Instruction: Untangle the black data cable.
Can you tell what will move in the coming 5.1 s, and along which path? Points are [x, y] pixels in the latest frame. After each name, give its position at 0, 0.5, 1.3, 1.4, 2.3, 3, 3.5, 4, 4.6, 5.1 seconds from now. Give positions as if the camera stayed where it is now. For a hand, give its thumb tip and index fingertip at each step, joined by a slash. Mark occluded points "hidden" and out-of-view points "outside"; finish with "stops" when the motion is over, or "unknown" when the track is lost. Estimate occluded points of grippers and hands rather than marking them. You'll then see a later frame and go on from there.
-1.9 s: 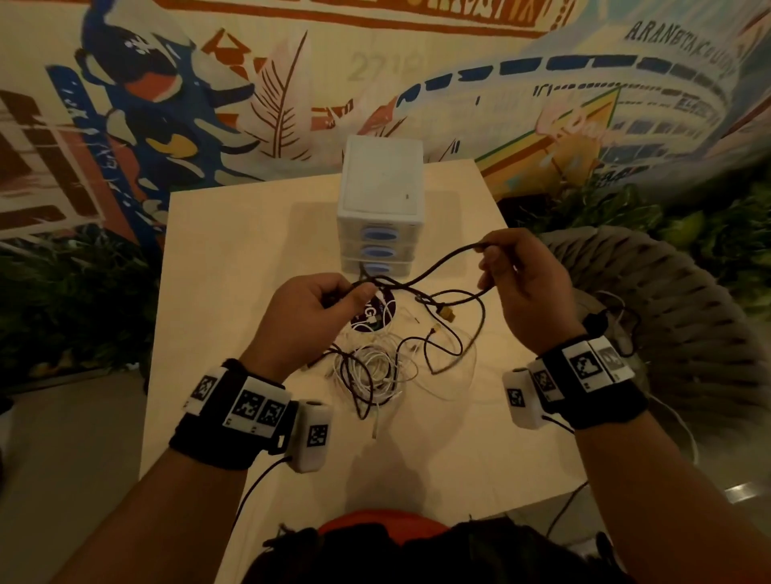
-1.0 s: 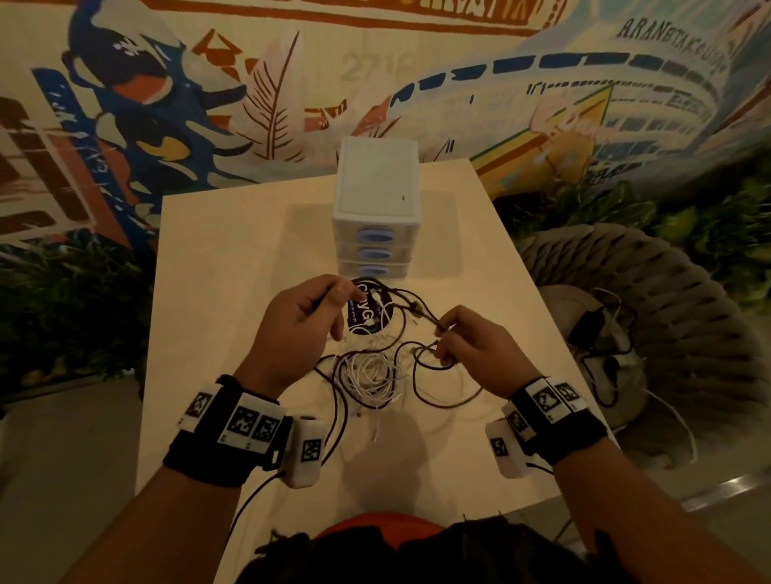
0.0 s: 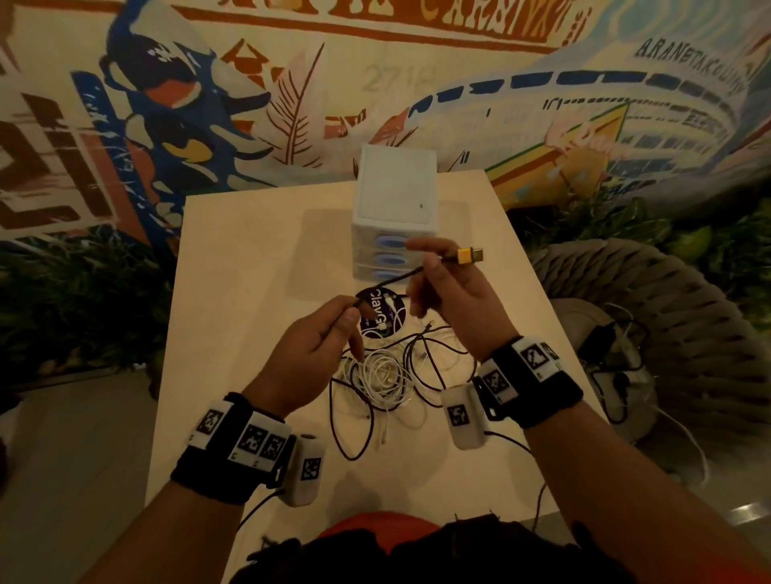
thick black cable with gold plugs: [359, 315] [345, 366] [395, 346] [391, 334] [406, 304] [348, 260] [312, 268] [393, 302] [376, 284] [328, 269]
left hand: [354, 310]/[373, 315] [373, 296]/[392, 286] [401, 327]/[411, 293] [386, 311]/[389, 308] [422, 352]/[399, 333] [329, 241]/[351, 281] [289, 240]/[300, 266] [416, 313]/[409, 292] [374, 274]/[391, 285] [304, 229]/[307, 279]
right hand: [430, 259]/[407, 256] [361, 320]/[359, 334] [380, 333]/[385, 339] [384, 330]/[393, 342] [389, 290]/[390, 292] [412, 330]/[409, 328] [475, 301]/[471, 328] [422, 265]/[419, 297] [404, 332]/[404, 299] [445, 315]/[452, 299]

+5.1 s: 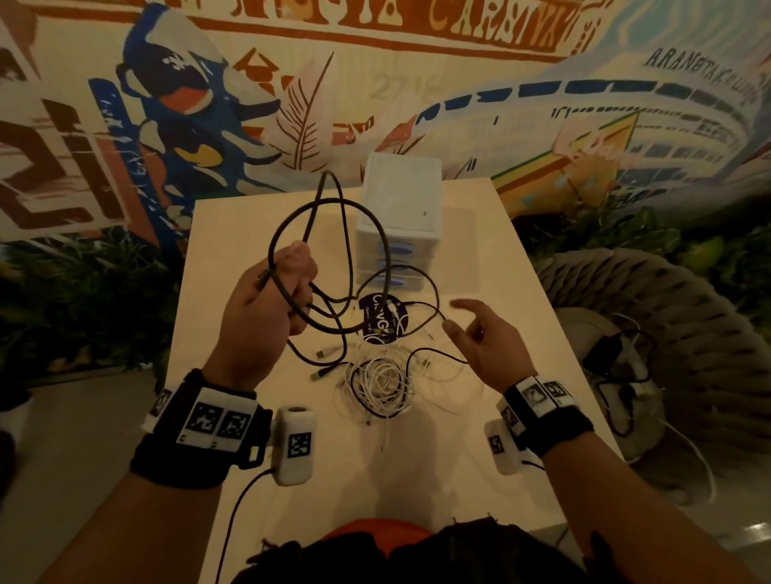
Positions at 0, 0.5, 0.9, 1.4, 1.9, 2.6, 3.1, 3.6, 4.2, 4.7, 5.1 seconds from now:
thick black cable with gold plugs: [328, 277] [287, 338] [288, 382] [344, 371] [356, 372] [409, 423] [396, 440] [364, 423] [383, 441] [314, 439] [334, 428]
left hand: [305, 238]/[307, 287] [264, 309]/[259, 349] [267, 356]/[255, 388] [338, 337]/[316, 393] [336, 318]/[346, 373] [403, 374]/[404, 388] [383, 368]/[395, 384] [364, 404]/[404, 390] [306, 365]/[373, 333] [365, 283]/[410, 284] [322, 342]/[343, 279]
right hand: [446, 324]/[453, 307] [418, 346]/[423, 364] [395, 395]/[421, 334] [377, 447]/[399, 394] [474, 476]/[495, 517] outside [493, 571]/[485, 550] [386, 384]/[394, 325] [451, 487]/[479, 493] [376, 421]/[359, 363] [335, 438]/[321, 448]

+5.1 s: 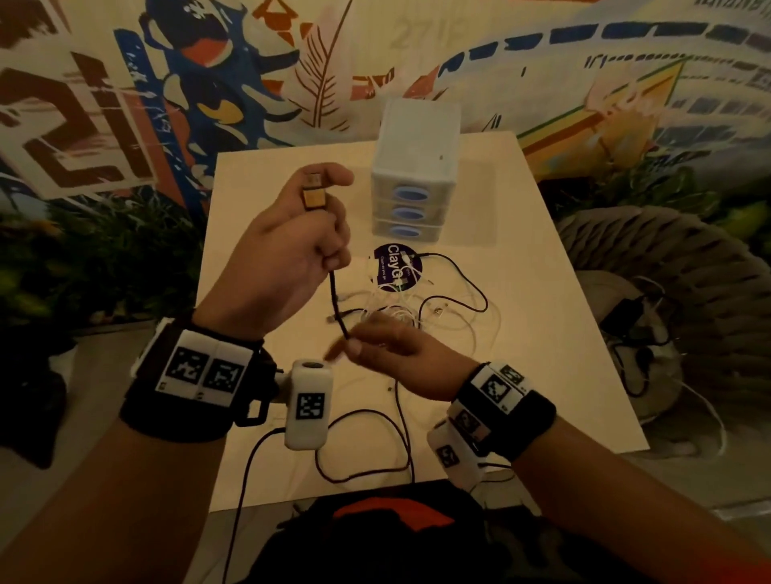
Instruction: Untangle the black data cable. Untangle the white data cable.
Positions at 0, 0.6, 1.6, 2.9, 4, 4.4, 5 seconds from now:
thick black cable with gold plugs: [343, 331] [377, 353] [300, 374] [333, 368] [334, 371] [332, 371] [338, 366]
thin black USB cable: [440, 296] [440, 296] [440, 296] [405, 281] [409, 288] [399, 291] [393, 294]
tangled white cables: [398, 317] [398, 317] [398, 317] [384, 329] [385, 335] [378, 328] [388, 324]
left hand: [333, 247]/[353, 185] [256, 201]/[289, 203] [282, 240]/[302, 265] [370, 312]/[361, 325] [369, 306]/[369, 315] [354, 305]/[354, 317] [379, 311]/[373, 296]
right hand: [345, 345]/[333, 356] [469, 441]/[483, 465] [436, 438]/[435, 437] [350, 302]/[358, 301] [373, 317]/[384, 315] [377, 314]/[373, 300] [383, 304]/[383, 293]

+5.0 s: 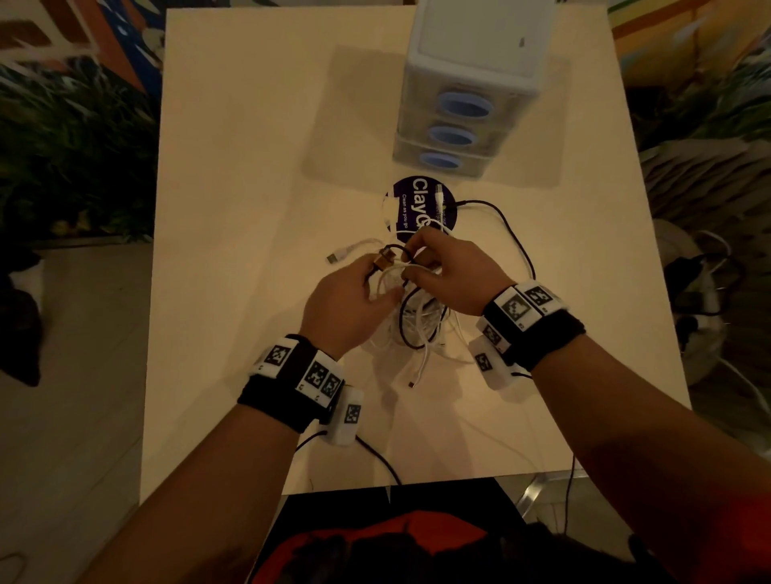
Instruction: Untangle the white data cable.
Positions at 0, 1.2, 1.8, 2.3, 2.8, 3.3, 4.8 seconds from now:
thick black cable with gold plugs: [343, 352] [339, 352] [329, 351] [353, 366] [351, 363] [358, 363] [352, 368]
thin black USB cable: [434, 283] [435, 297] [439, 302] [448, 311] [441, 319] [454, 319] [457, 322]
left hand: [401, 281]/[393, 258] [384, 273]/[379, 283] [357, 272]/[351, 255] [417, 310]/[407, 306] [399, 297]/[396, 304] [402, 297]/[399, 310] [398, 291]/[404, 285]
right hand: [407, 271]/[408, 256] [419, 286]/[429, 265] [421, 271]/[424, 262] [410, 265]/[413, 257] [417, 311]/[408, 301] [417, 317]/[420, 303] [427, 288]/[415, 288]

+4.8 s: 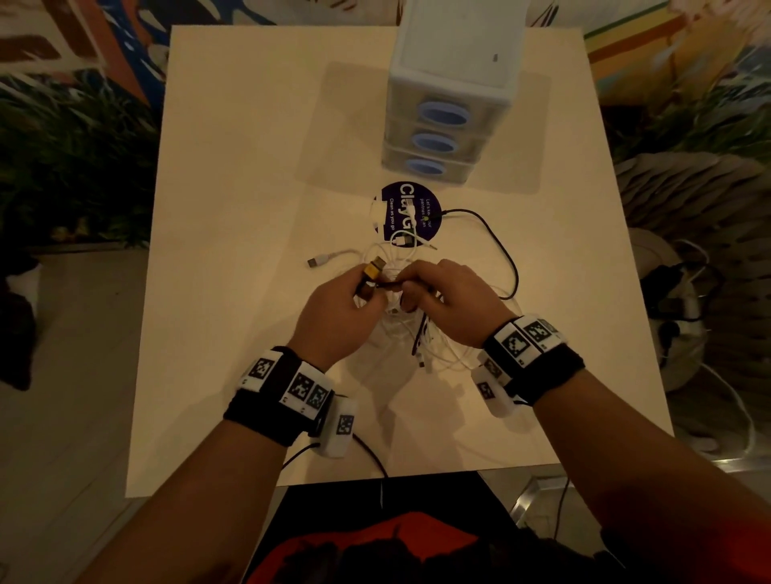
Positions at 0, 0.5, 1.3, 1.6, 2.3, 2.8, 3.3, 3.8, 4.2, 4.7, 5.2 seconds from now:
thick black cable with gold plugs: [337, 359] [325, 359] [333, 365] [323, 366] [341, 392] [339, 387] [331, 383] [366, 368] [374, 368] [368, 364] [353, 358]
thin black USB cable: [431, 307] [439, 286] [429, 301] [429, 298] [410, 322] [422, 320] [419, 314] [431, 292] [435, 272] [438, 274] [449, 297]
tangled white cables: [398, 301] [388, 300] [398, 298] [398, 298] [398, 298] [398, 298] [398, 298] [398, 298] [418, 295] [418, 297] [406, 300]
left hand: [382, 285]/[388, 280] [347, 294]/[335, 268] [365, 267]/[379, 280] [324, 259]/[343, 274] [409, 343]/[399, 339] [373, 329]/[386, 333] [380, 315]/[371, 338] [394, 277]/[392, 256] [426, 295]/[434, 270] [411, 309]/[406, 281] [401, 301]/[362, 278]
right hand: [410, 282]/[399, 283] [457, 247]/[446, 248] [402, 323]/[420, 261] [422, 313]/[417, 310] [400, 308]/[383, 308] [419, 322]/[415, 312] [418, 312]/[413, 289] [434, 297]/[428, 289] [439, 283]/[432, 281] [457, 268]/[445, 272] [484, 286]/[474, 286]

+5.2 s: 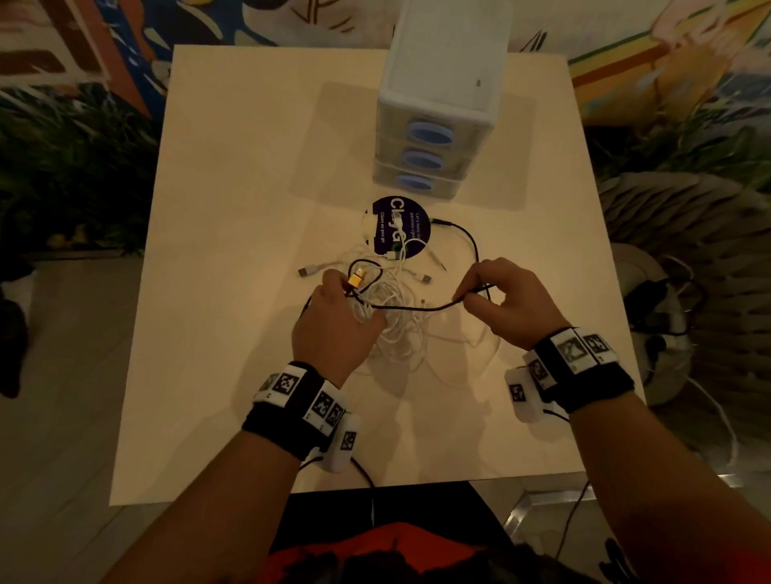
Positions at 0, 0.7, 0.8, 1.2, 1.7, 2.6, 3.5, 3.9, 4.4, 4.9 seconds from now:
thick black cable with gold plugs: [340, 367] [340, 371] [336, 370] [334, 368] [320, 364] [325, 371] [326, 368] [329, 374] stops
thin black USB cable: [434, 308] [408, 298] [403, 305] [416, 299] [432, 304] [414, 306] [421, 300] [415, 323] [414, 335] [414, 337]
tangled white cables: [392, 311] [386, 305] [383, 306] [384, 306] [374, 310] stops
left hand: [388, 311]/[350, 288] [380, 308]/[367, 299] [381, 311]/[362, 287] [366, 309]/[354, 292] [347, 303]/[339, 306] [365, 311]/[360, 292] [358, 304]/[354, 294] [366, 310]/[363, 301] [373, 313]/[346, 272] [376, 314]/[355, 288]
right hand: [467, 298]/[457, 298] [381, 305]/[392, 300] [386, 308]/[392, 304] [426, 295]/[430, 301] [464, 304]/[458, 312] [382, 303]/[390, 299] [403, 298]/[396, 278] [376, 281]/[376, 281] [391, 271]/[389, 291] [383, 279]/[386, 272]

